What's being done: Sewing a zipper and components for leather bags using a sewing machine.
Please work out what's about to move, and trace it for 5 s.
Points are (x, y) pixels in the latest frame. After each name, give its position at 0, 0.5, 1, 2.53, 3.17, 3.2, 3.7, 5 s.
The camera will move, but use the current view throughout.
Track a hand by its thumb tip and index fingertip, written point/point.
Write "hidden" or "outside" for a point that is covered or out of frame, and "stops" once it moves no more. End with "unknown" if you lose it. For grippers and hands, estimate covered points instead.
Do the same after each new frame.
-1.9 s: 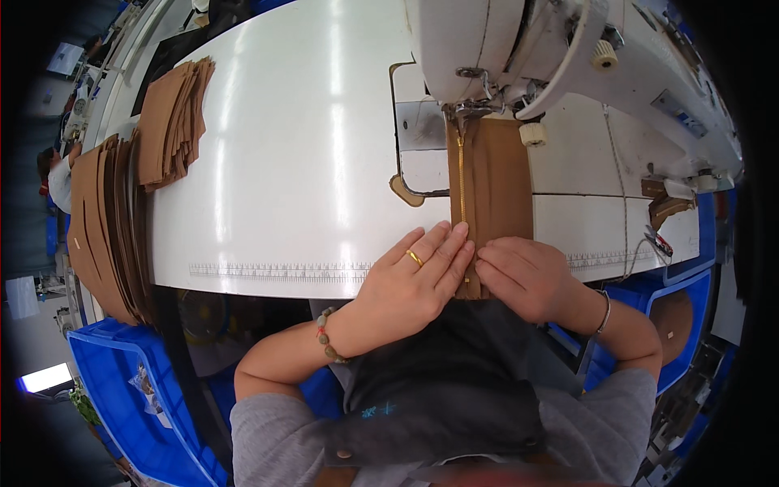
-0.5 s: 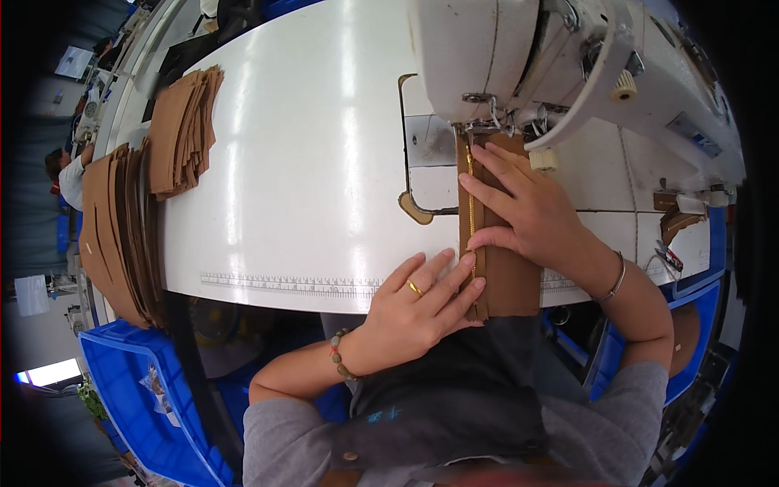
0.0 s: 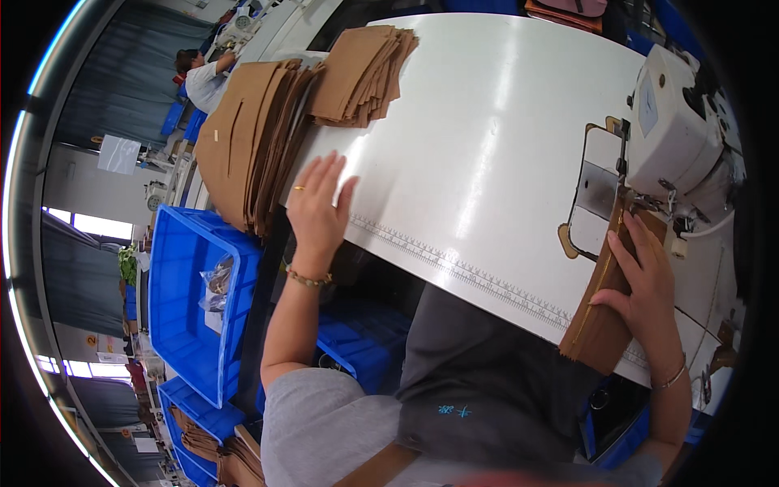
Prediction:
gold zipper with brown lining: (612, 282) (612, 283) (610, 283) (571, 329) (601, 273) (601, 273) (597, 273) (595, 278)
brown slotted leather panel: (234, 140) (232, 137) (375, 142) (560, 313) (572, 277) stops
left hand: (349, 180)/(341, 160) (245, 161)/(241, 159) (370, 236)/(391, 158) (588, 249)/(609, 211) (598, 208)/(604, 173) (597, 214)/(603, 177) (583, 245)/(606, 204) (587, 246)/(609, 214)
right hand: (591, 303)/(613, 235) (594, 302)/(615, 233) (587, 298)/(611, 235) (604, 290)/(613, 248) (589, 304)/(607, 247) (588, 304)/(607, 247) (607, 285)/(607, 239) (608, 285)/(610, 242)

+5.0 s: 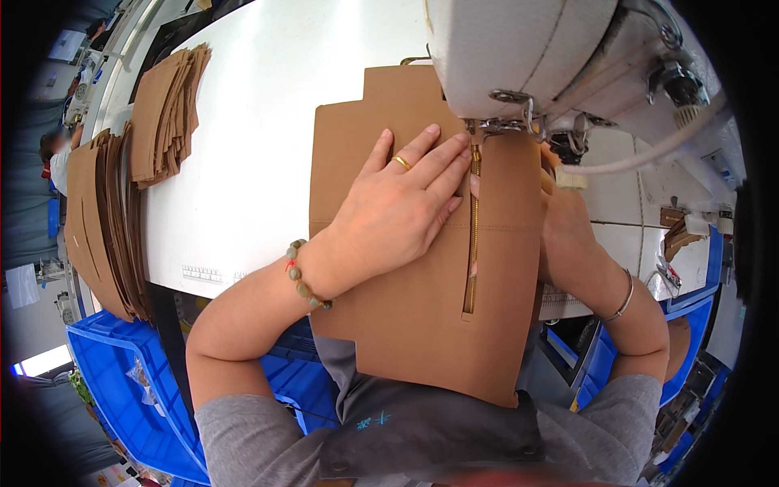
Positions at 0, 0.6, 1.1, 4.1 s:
left hand: (449, 198)/(465, 152) (459, 203)/(464, 153) (460, 210)/(463, 156) (469, 213)/(462, 148)
right hand: (495, 229)/(477, 183) (534, 192)/(536, 169) (489, 220)/(488, 155) (714, 261)/(724, 241)

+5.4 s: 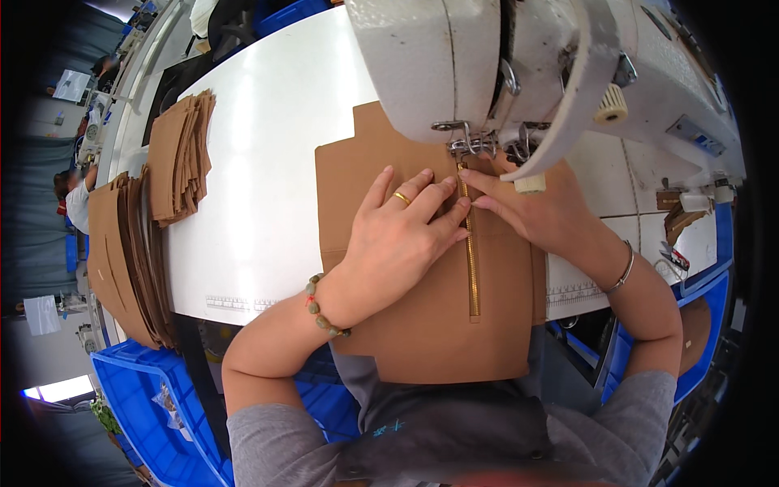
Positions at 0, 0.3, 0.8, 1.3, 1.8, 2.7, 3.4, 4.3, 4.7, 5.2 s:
gold zipper with brown lining: (471, 243) (470, 245) (468, 239) (469, 228) (468, 222) (466, 210) stops
brown slotted leather panel: (432, 256) (430, 257) (429, 256) (428, 248) (426, 245) (429, 224) stops
left hand: (453, 235)/(462, 201) (457, 238)/(456, 190) (460, 253)/(449, 188) (460, 239)/(448, 175) (458, 230)/(448, 169) (444, 332)/(464, 273) (428, 287)/(439, 264) (455, 338)/(465, 294) (450, 345)/(467, 295) (462, 338)/(466, 299)
right hand: (481, 208)/(472, 179) (478, 226)/(469, 185) (479, 236)/(474, 189) (479, 224)/(468, 171) (479, 216)/(468, 164) (533, 273)/(546, 260) (489, 313)/(483, 298) (489, 334)/(480, 318) (488, 330)/(479, 316) (542, 306)/(546, 288)

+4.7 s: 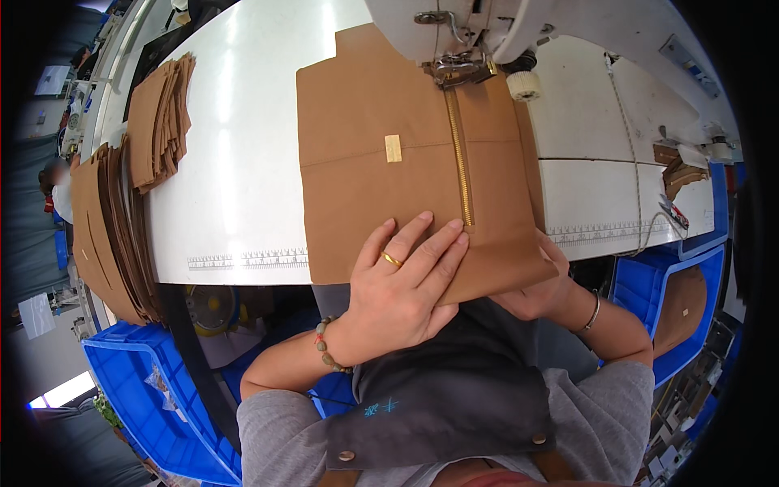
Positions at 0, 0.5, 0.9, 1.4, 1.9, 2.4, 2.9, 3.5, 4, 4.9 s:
gold zipper with brown lining: (459, 149) (459, 147) (459, 149) (455, 124) (454, 127) (455, 113) (454, 131) (453, 124) (452, 113) (454, 109)
brown slotted leather panel: (417, 162) (418, 162) (417, 162) (416, 164) (416, 164) (415, 149) (420, 129) (417, 116) (405, 95) (401, 87)
left hand: (446, 294)/(462, 237) (459, 286)/(461, 242) (444, 262)/(454, 230) (450, 243)/(447, 161) (452, 244)/(447, 160) (455, 224)/(447, 142) (446, 182)/(437, 105) (448, 183)/(439, 124) (444, 164)/(439, 118) (450, 200)/(446, 133)
right hand: (485, 280)/(475, 264) (544, 248)/(547, 228) (478, 265)/(477, 233) (478, 219)/(474, 171) (473, 220)/(466, 164) (474, 205)/(465, 148) (476, 189)/(467, 134) (481, 195)/(473, 147) (476, 184)/(469, 142) (477, 168)/(466, 136)

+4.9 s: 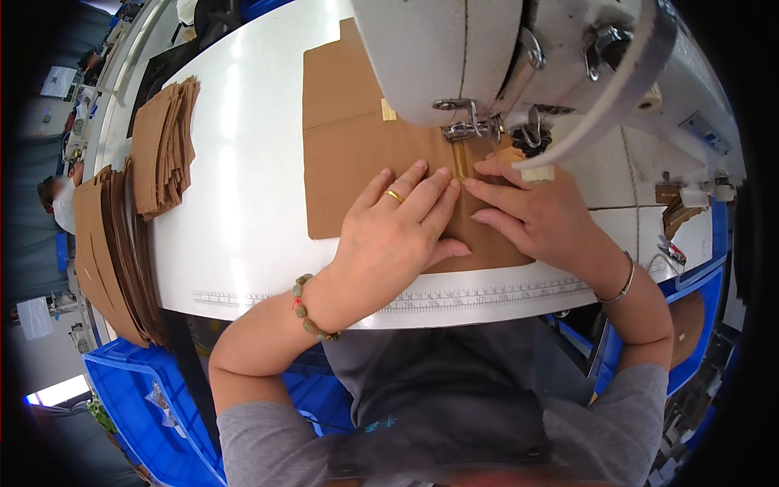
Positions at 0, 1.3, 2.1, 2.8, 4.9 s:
gold zipper with brown lining: (460, 158) (453, 140) hidden hidden (552, 142)
brown slotted leather panel: (408, 134) (383, 114) (383, 108) (387, 103) (537, 163)
left hand: (453, 249)/(451, 184) (456, 213)/(451, 156) (458, 207)/(453, 149) (454, 203)/(450, 149) (466, 175)/(488, 142)
right hand: (480, 219)/(471, 187) (476, 200)/(468, 154) (478, 193)/(468, 150) (483, 193)/(470, 150) unknown

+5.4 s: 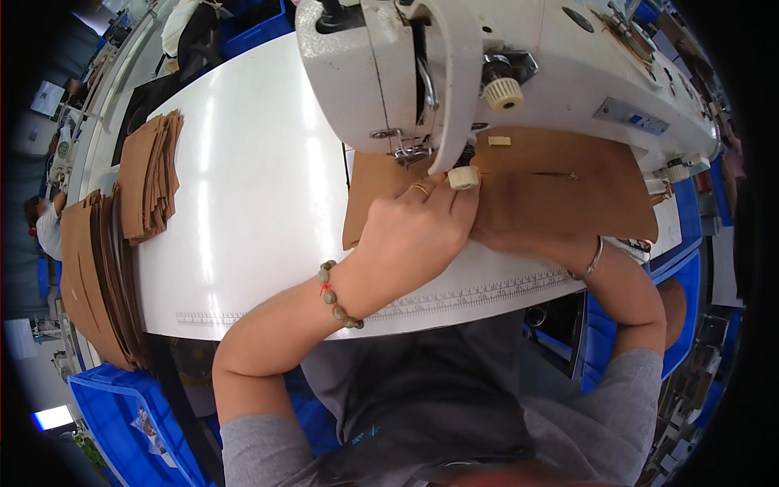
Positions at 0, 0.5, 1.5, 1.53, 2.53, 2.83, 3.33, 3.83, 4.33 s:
gold zipper with brown lining: (536, 174) (461, 174) (429, 177) (426, 177) (432, 177) (430, 179) (431, 177) (462, 172) (462, 168)
brown slotted leather panel: (502, 180) (457, 185) (433, 172) (430, 172) (425, 172) (431, 173) (435, 178) (444, 174) (445, 172)
left hand: (440, 210)/(466, 171) (403, 222)/(416, 191) (396, 272)/(397, 250) (387, 263)/(387, 236) (390, 154)/(381, 93) (369, 133)/(360, 94) (403, 220)/(405, 184) (412, 209)/(409, 176) (417, 206)/(410, 172)
right hand: (476, 249)/(468, 217) (626, 227)/(626, 208) (446, 207)/(442, 180) (444, 206)/(441, 179) (441, 208)/(446, 183) (436, 241)/(447, 185) (461, 259)/(444, 182) (645, 183)/(640, 145) (726, 143)/(720, 135)

